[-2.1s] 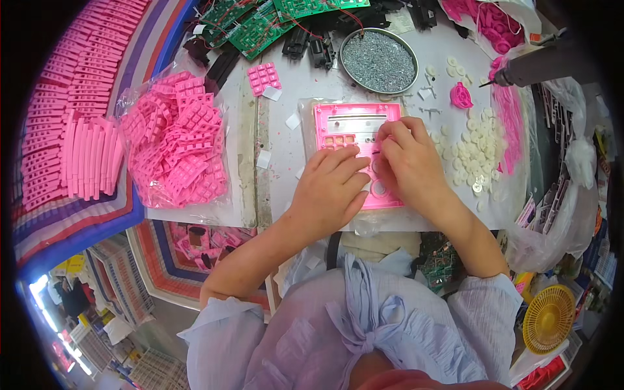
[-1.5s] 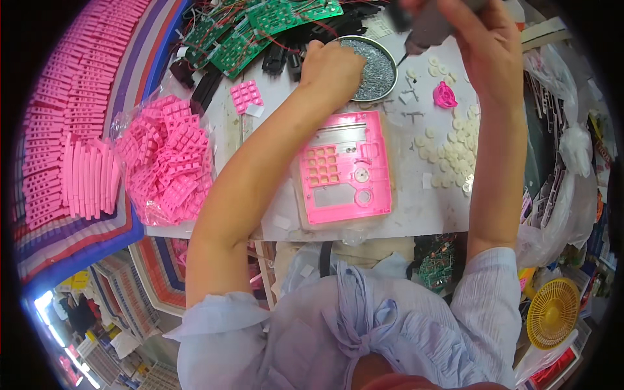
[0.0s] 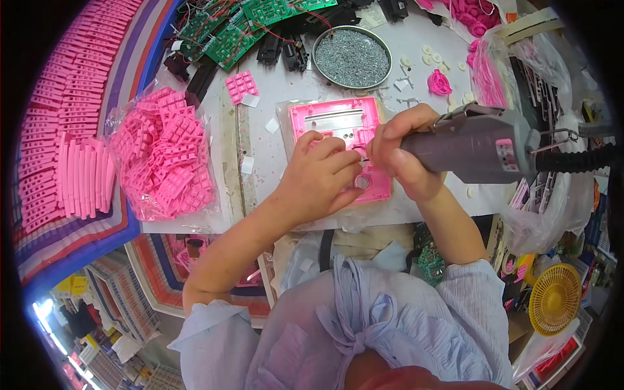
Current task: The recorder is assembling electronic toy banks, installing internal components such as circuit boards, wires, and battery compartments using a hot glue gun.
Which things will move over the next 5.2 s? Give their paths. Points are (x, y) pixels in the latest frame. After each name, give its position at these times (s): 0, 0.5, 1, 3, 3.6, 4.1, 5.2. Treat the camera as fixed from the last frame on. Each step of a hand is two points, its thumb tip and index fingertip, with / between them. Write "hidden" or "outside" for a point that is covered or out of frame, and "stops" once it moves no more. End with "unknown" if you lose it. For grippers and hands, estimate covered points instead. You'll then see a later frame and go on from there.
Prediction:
gray electric screwdriver: (468, 148) (430, 114) (519, 54) (466, 36) stops
pink button keypad: (241, 87) (241, 87) (248, 84) (322, 154) (317, 148) (321, 153) (321, 153)
green and brown circuit board with wires: (268, 11) (268, 11) (268, 11) (270, 11) outside (282, 74) (278, 186)
left hand: (359, 191)/(357, 170) (355, 185)/(356, 174) (247, 87)/(238, 82) (263, 9)/(236, 24) outside/(260, 2) (286, 89)/(277, 92) (268, 204)/(295, 172)
right hand: (388, 156)/(389, 132) (370, 149)/(370, 129) (468, 61)/(471, 34) (332, 221)/(313, 159) (334, 217)/(309, 164) (340, 146)/(321, 105) (338, 167)/(322, 168)

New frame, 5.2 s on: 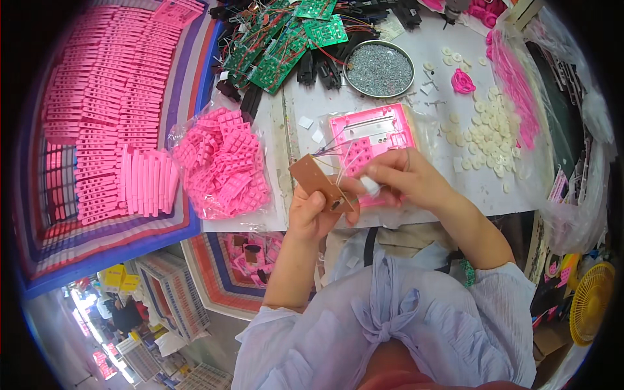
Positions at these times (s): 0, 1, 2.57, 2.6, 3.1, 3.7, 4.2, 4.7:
gray electric screwdriver: (456, 6) (456, 6) (456, 6) (456, 6) (456, 6) (456, 30) (454, 64) (448, 155)
green and brown circuit board with wires: (320, 184) (392, 238) (357, 157) (355, 156) (356, 156) (348, 157) stops
left hand: (311, 198)/(333, 172) (370, 246)/(383, 230) (371, 206)/(362, 172) (371, 206)/(362, 171) (362, 81)/(359, 74) (378, 52)/(369, 52) (387, 184)/(381, 176) (392, 203)/(382, 196)
right hand: (372, 168)/(360, 170) (412, 281)/(376, 230) (374, 138)/(363, 104) (376, 151)/(366, 117) (376, 184)/(364, 156) (467, 54)/(466, 26) (431, 99)/(400, 47) (425, 191)/(430, 145)

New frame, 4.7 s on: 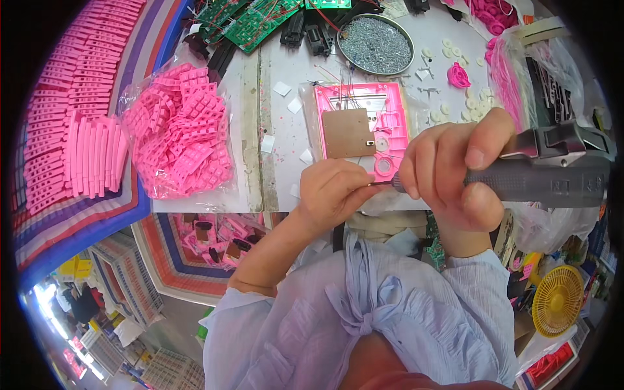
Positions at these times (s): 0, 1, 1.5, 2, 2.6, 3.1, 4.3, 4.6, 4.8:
gray electric screwdriver: (531, 174) (430, 75) (502, 127) (497, 112) (432, 130) (479, 128) (478, 13) stops
left hand: (376, 190)/(369, 181) (350, 160)/(347, 156) (363, 155)/(364, 147) (366, 38)/(363, 38) (339, 74)/(333, 74) (344, 165)/(340, 161) (339, 161)/(343, 155) (337, 148)/(337, 128) (341, 159)/(342, 147)
right hand: (474, 197)/(477, 145) (357, 98)/(366, 83) (414, 139)/(411, 102) (413, 118)/(415, 89) (340, 149)/(354, 135) (369, 158)/(374, 121) (353, 109)/(348, 61) (358, 148)/(348, 135) (359, 146)/(358, 145)

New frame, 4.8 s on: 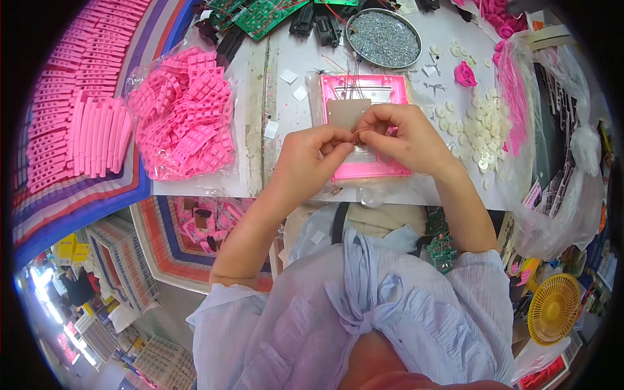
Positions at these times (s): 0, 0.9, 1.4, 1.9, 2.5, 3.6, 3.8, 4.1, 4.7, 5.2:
left hand: (346, 147)/(348, 136) (342, 145)/(346, 138) (345, 148)/(344, 139) (352, 146)/(355, 145) (347, 151)/(347, 147) (350, 155)/(347, 152) (350, 155)/(348, 151) (343, 152)/(342, 150) (343, 146)/(348, 135) (344, 154)/(349, 146)
right hand: (365, 136)/(363, 134) (365, 140)/(367, 139) (364, 137)/(367, 137) (364, 151)/(367, 140) (364, 148)/(368, 141) (359, 159)/(364, 149) (359, 158)/(364, 148) (361, 157)/(364, 148) (359, 161)/(359, 150) (367, 173)/(360, 161)

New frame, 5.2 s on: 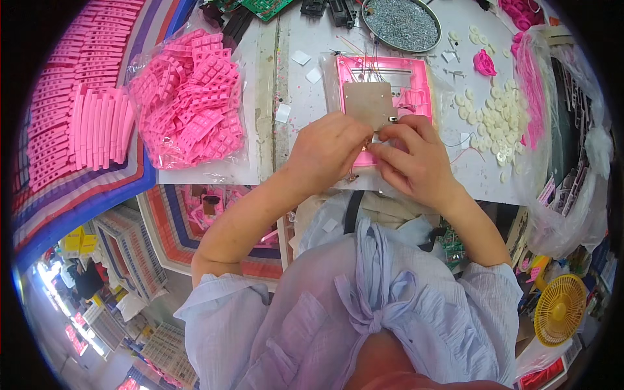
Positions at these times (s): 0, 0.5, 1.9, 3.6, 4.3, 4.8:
left hand: (360, 140)/(366, 132) (348, 129)/(346, 116) (369, 148)/(377, 145) (384, 175)/(415, 163) (390, 166)/(408, 155) (366, 68)/(350, 65)
right hand: (384, 160)/(378, 148) (378, 165)/(372, 147) (402, 150)/(403, 133) (427, 180)/(421, 158) (381, 71)/(393, 67) (388, 70)/(397, 70)

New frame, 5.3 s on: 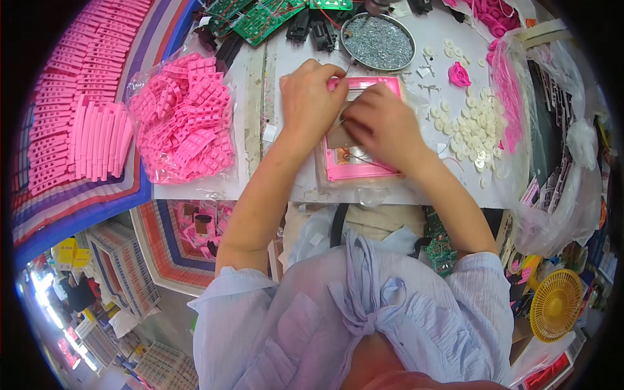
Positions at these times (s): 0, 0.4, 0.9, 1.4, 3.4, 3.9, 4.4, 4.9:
left hand: (345, 84)/(340, 76) (359, 98)/(361, 92) (358, 98)/(357, 92) (362, 96)/(363, 91) (360, 99)/(357, 94) (361, 97)/(359, 94) (363, 94)/(364, 89) (364, 96)/(368, 88)
right hand: (352, 122)/(349, 112) (401, 120)/(396, 106) (389, 107)/(382, 96) (396, 129)/(395, 114) (384, 107)/(384, 101) (376, 107)/(378, 100) (388, 127)/(378, 118) (376, 124)/(370, 109)

